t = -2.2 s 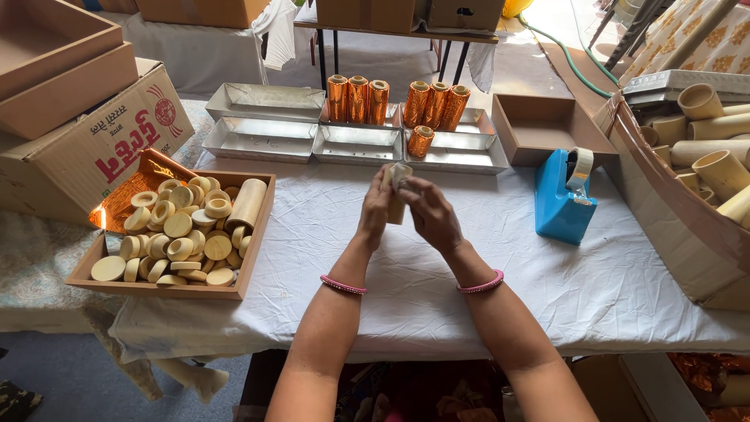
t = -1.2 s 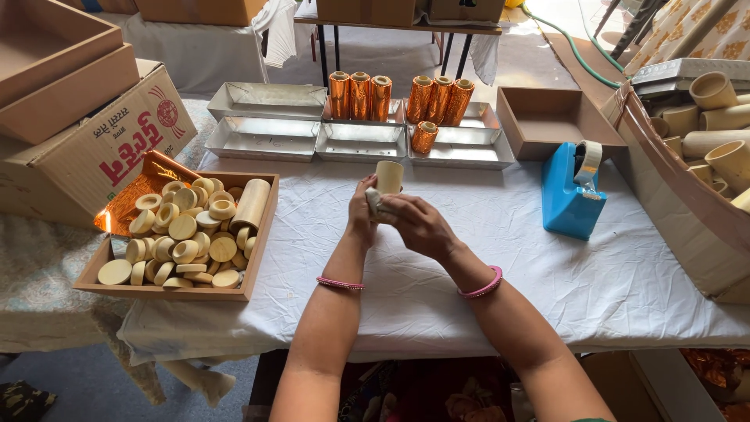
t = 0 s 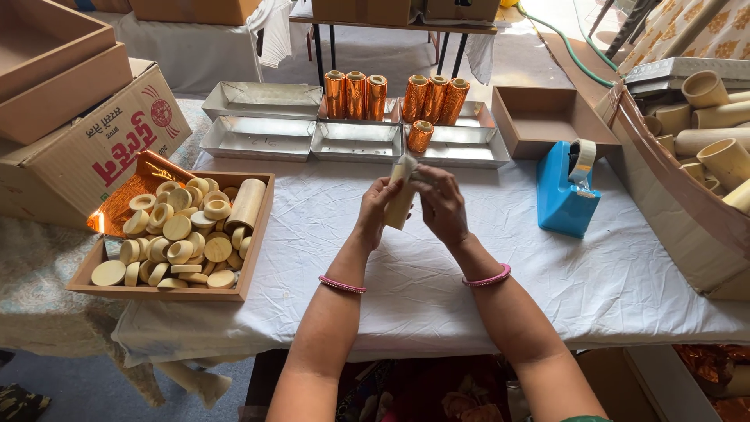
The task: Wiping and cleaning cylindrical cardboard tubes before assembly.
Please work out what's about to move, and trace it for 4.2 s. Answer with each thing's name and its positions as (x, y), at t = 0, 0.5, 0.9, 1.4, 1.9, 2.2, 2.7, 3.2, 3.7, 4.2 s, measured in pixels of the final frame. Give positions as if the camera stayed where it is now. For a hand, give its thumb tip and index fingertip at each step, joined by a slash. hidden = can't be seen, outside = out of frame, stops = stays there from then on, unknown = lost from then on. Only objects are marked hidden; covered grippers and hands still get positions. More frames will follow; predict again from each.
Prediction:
small white wiping cloth: (408, 169) (397, 178) (409, 168) (408, 170) (399, 181) (405, 173) (402, 172) (411, 169) (405, 171) (406, 172)

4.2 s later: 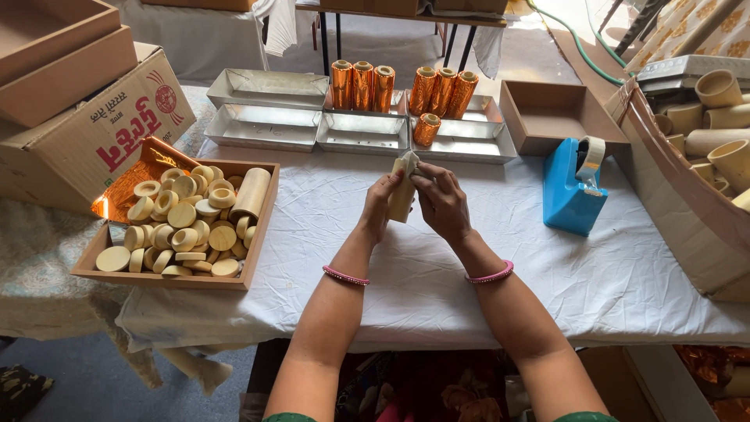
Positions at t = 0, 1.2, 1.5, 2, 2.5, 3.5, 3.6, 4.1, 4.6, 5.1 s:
beige cardboard tube: (402, 191) (386, 179) (395, 186) (392, 184) (388, 177) (391, 177) (389, 176) (392, 178) (381, 179) (380, 177)
small white wiping cloth: (411, 164) (375, 196) (395, 179) (387, 184) (384, 194) (402, 171) (398, 175) (412, 170) (401, 170) (404, 177)
left hand: (391, 168)/(406, 177) (371, 163)/(380, 164) (382, 167)/(394, 165) (380, 167)/(391, 165) (372, 164)/(387, 163) (407, 194)/(398, 161) (400, 190)/(395, 161) (401, 185)/(402, 160) (397, 185)/(398, 167) (396, 181)/(401, 163)
right hand: (415, 186)/(409, 178) (391, 207)/(380, 203) (407, 192)/(401, 184) (404, 194)/(395, 189) (399, 198)/(391, 193) (413, 186)/(408, 179) (407, 190)/(400, 183) (415, 183)/(413, 179) (407, 187)/(407, 183) (409, 191)/(409, 189)

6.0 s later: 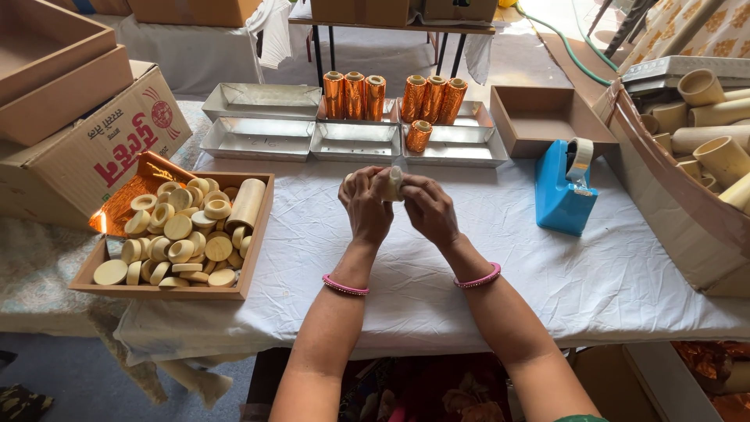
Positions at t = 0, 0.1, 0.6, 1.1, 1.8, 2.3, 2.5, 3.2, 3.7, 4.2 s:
beige cardboard tube: (375, 184) (380, 183) (376, 184) (383, 179) (368, 184) (370, 182) (397, 201) (383, 187) (381, 185) (367, 178)
small white wiping cloth: (396, 179) (406, 175) (391, 183) (413, 169) (402, 209) (370, 187) (405, 163) (405, 183) (400, 180) (368, 184)
left hand: (394, 188)/(393, 170) (394, 189)/(393, 169) (387, 186)/(390, 171) (397, 187)/(385, 162) (353, 168)/(346, 160) (353, 172)/(364, 170) (390, 178)/(404, 178) (395, 197)/(395, 171) (396, 196)/(394, 168) (353, 172)/(365, 163)
right hand: (403, 193)/(402, 189) (409, 190)/(407, 184) (400, 198)/(398, 193) (416, 185)/(417, 179) (391, 204)/(393, 190) (380, 209)/(374, 187) (404, 189)/(400, 164) (407, 194)/(403, 183) (405, 193)/(401, 183) (372, 223)/(362, 201)

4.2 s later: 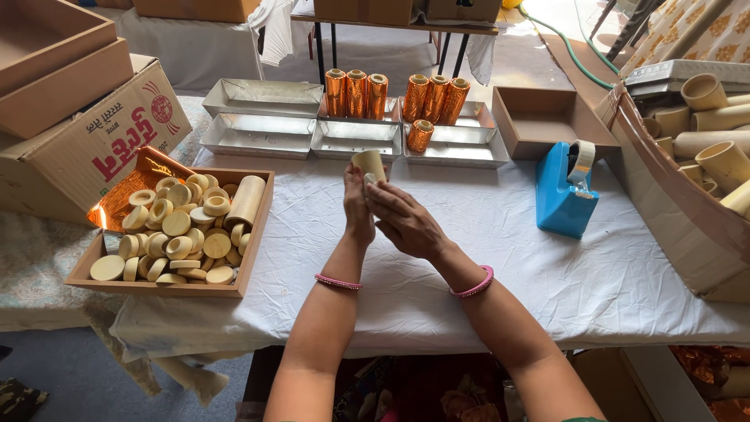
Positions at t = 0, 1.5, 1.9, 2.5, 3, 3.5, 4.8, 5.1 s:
beige cardboard tube: (370, 177) (407, 201) (390, 190) (392, 193) (382, 183) (374, 177) (397, 193) (398, 192)
small white wiping cloth: (371, 183) (422, 170) (388, 176) (404, 167) (384, 178) (383, 181) (419, 189) (420, 202)
left hand: (356, 170)/(368, 162) (403, 179)/(413, 176) (369, 173)/(392, 170) (376, 173)/(394, 169) (366, 173)/(386, 170) (356, 174)/(375, 165) (407, 206)/(403, 173) (406, 209)/(403, 173)
right hand: (375, 222)/(365, 200) (421, 186)/(427, 149) (375, 233)/(376, 182) (382, 227)/(381, 177) (373, 240)/(373, 184) (375, 245)/(374, 187) (414, 190)/(411, 167) (416, 188)/(412, 169)

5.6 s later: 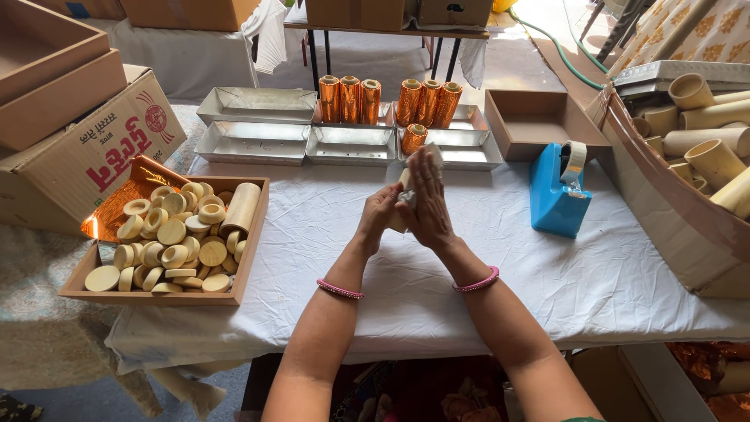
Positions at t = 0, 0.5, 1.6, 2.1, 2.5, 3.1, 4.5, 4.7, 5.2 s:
beige cardboard tube: (402, 202) (404, 209) (381, 189) (384, 193) (407, 208) (407, 211) (370, 185) (368, 191) (372, 184)
small white wiping cloth: (418, 178) (418, 179) (376, 202) (408, 197) (417, 178) (425, 190) (393, 209) (388, 209) (401, 223)
left hand: (397, 183)/(409, 188) (400, 186)/(409, 182) (373, 182)/(370, 160) (376, 178)/(374, 164) (407, 188)/(414, 179) (407, 189)/(417, 196) (356, 178)/(349, 174) (363, 178)/(353, 177) (375, 182)/(344, 171)
right hand: (400, 203)/(415, 159) (402, 197)/(401, 168) (374, 214)/(378, 178) (404, 201)/(403, 180) (414, 190)/(411, 162) (419, 191)/(420, 158) (393, 201)/(392, 178) (388, 211)/(379, 196) (399, 195)/(391, 186)

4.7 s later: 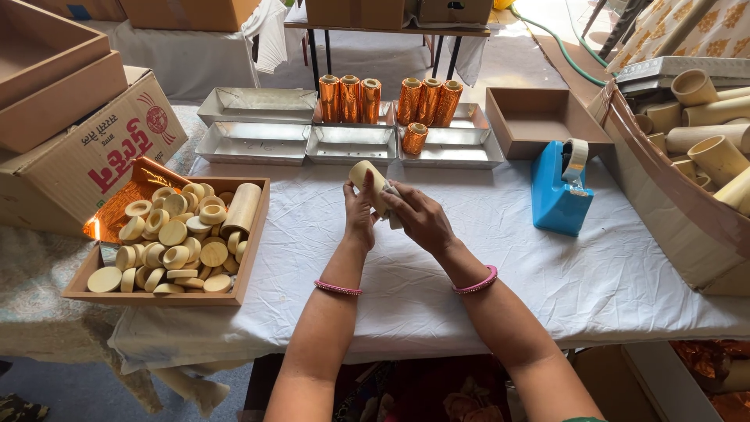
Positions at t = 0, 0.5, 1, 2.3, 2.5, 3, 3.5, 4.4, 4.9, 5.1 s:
small white wiping cloth: (391, 205) (405, 220) (389, 180) (398, 191) (397, 195) (406, 191) (391, 200) (398, 195) (401, 204) (384, 205)
left hand: (367, 174)/(357, 173) (379, 177)/(348, 167) (381, 186)/(385, 164) (381, 190)/(391, 170) (382, 190)/(389, 170) (384, 191)/(393, 172) (377, 179)/(341, 160) (370, 175)/(366, 171) (360, 170)/(349, 163) (355, 170)/(367, 166)
right hand: (391, 207)/(383, 192) (403, 191)/(395, 182) (394, 201)/(383, 190) (396, 197)/(394, 188) (400, 204)/(396, 197) (406, 194)/(403, 184) (392, 211)/(390, 185) (398, 201)/(397, 184) (398, 209)/(396, 194) (384, 213)/(382, 179)

